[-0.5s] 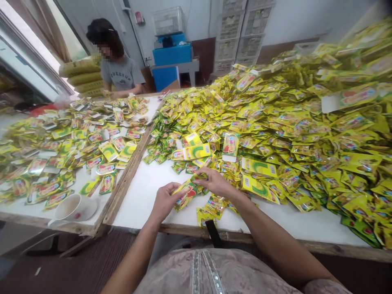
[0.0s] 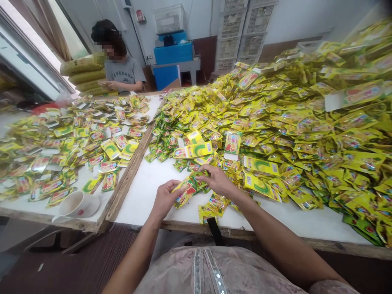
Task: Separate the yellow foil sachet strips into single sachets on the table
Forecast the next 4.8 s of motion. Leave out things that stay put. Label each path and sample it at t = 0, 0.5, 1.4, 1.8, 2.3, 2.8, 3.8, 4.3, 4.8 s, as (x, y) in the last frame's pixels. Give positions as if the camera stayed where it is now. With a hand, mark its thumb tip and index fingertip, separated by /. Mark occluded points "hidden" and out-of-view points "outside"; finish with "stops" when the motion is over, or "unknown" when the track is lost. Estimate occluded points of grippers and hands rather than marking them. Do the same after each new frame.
small yellow printed carton: (185, 191) (182, 192) (183, 197) (183, 195) (182, 195) (183, 198) (181, 194) (181, 197) (179, 200)
small green foil sachet: (197, 177) (193, 178) (193, 186) (190, 183) hidden hidden hidden hidden hidden
left hand: (185, 188)/(184, 186) (184, 187)/(183, 185) (184, 190)/(184, 188) (184, 188)/(184, 185) (183, 189)/(182, 187) (185, 190)/(185, 188) (189, 201)/(185, 195) (188, 204)/(185, 197) (187, 208)/(183, 201)
right hand: (196, 177)/(198, 176) (195, 171)/(202, 173) (191, 181)/(192, 181) (191, 185)/(193, 173) (189, 187)/(189, 179) (187, 193)/(188, 177) (195, 187)/(188, 179) (198, 190)/(187, 185) (195, 191)/(184, 190)

